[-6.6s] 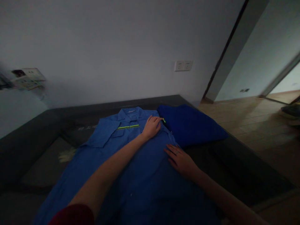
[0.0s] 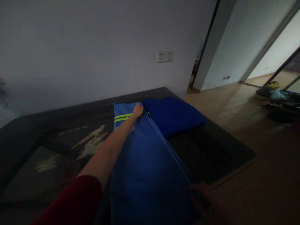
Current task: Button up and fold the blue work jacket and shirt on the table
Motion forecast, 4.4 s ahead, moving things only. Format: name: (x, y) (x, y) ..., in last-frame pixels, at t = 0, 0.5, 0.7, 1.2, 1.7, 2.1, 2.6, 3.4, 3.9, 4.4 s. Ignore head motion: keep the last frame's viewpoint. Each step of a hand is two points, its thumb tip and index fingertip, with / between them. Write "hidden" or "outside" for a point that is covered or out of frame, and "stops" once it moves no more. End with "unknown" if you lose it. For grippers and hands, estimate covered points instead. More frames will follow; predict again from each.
light blue work shirt: (143, 162) (138, 161) (141, 152) (138, 151) (131, 161) (125, 161) (129, 162) (125, 152) stops
left hand: (144, 107)/(143, 107) (112, 118)/(111, 116) (118, 112)/(117, 111) (112, 114)/(109, 108) (107, 117)/(107, 109) (138, 133)/(143, 131) (146, 130)/(146, 129) (122, 118)/(123, 113) (120, 116)/(121, 111) (99, 185)/(113, 181)
right hand: (192, 196)/(187, 191) (171, 174)/(170, 165) (162, 177)/(159, 164) (101, 219)/(89, 217) (115, 207)/(111, 196) (164, 182)/(169, 179) (171, 175)/(174, 176) (147, 180)/(141, 161) (149, 177)/(141, 161) (186, 163)/(171, 159)

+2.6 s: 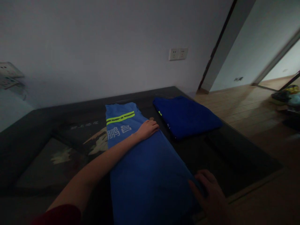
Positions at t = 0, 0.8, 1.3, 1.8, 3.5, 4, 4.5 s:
light blue work shirt: (143, 162) (138, 152) (138, 152) (138, 152) (141, 208) (150, 183) (140, 164)
left hand: (158, 130)/(158, 130) (133, 116)/(133, 112) (132, 114)/(131, 110) (115, 184)/(129, 182) outside (87, 155)/(104, 149) unknown
right hand: (190, 181)/(192, 182) (162, 183)/(155, 163) (164, 180)/(156, 163) (205, 169)/(188, 164) unknown

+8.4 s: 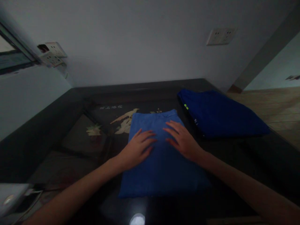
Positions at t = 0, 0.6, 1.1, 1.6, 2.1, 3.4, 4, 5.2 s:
light blue work shirt: (160, 153) (160, 153) (160, 153) (160, 153) (160, 153) (162, 151) (276, 121) (233, 105)
left hand: (150, 147)/(158, 141) (151, 184)/(164, 170) (152, 202)/(164, 175) (140, 153)/(145, 138) (146, 149)/(151, 138) (144, 123)/(146, 124) (208, 89)/(216, 94) (217, 107)/(200, 96)
right hand: (167, 139)/(163, 127) (171, 168)/(163, 152) (174, 189)/(163, 168) (183, 156)/(177, 140) (172, 152)/(166, 140) (179, 134)/(178, 121) outside (253, 111)/(248, 105)

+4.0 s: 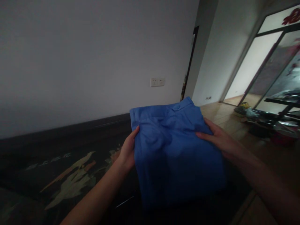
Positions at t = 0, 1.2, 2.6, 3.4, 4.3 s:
light blue work shirt: (176, 150) (170, 131) (166, 137) stops
left hand: (141, 127)/(151, 129) (162, 135)/(150, 125) (146, 128)/(145, 122) (101, 194)/(102, 207) (105, 191)/(105, 207)
right hand: (194, 131)/(192, 117) (186, 130)/(184, 126) (163, 122)/(164, 117) (102, 199)/(113, 205) (103, 198)/(110, 207)

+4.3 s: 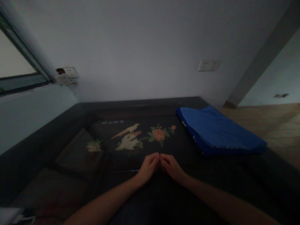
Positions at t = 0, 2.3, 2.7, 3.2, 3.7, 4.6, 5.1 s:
left hand: (160, 153)/(158, 164) (167, 162)/(165, 174) stops

